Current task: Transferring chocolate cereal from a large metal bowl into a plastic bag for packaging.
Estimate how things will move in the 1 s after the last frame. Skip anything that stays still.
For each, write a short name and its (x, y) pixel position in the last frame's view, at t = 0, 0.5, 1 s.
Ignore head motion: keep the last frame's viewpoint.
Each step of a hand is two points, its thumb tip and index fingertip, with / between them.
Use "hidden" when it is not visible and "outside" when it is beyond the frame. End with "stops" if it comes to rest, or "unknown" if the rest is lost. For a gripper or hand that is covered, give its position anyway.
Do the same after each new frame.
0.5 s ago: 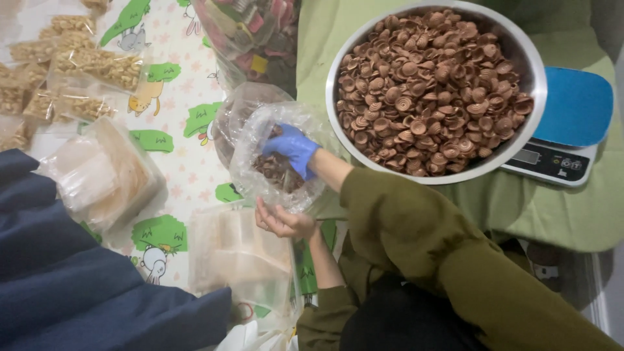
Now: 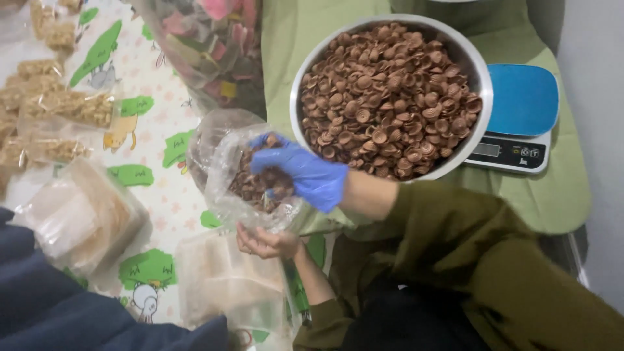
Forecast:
clear plastic bag of chocolate cereal: (255, 180) (258, 177) (205, 143)
handful of chocolate cereal: (274, 176) (403, 52) hidden
left hand: (255, 227)/(240, 224) (267, 224)/(236, 220) (223, 171)/(181, 195)
right hand: (248, 168)/(250, 148) (386, 74)/(382, 33) (396, 99)/(378, 65)

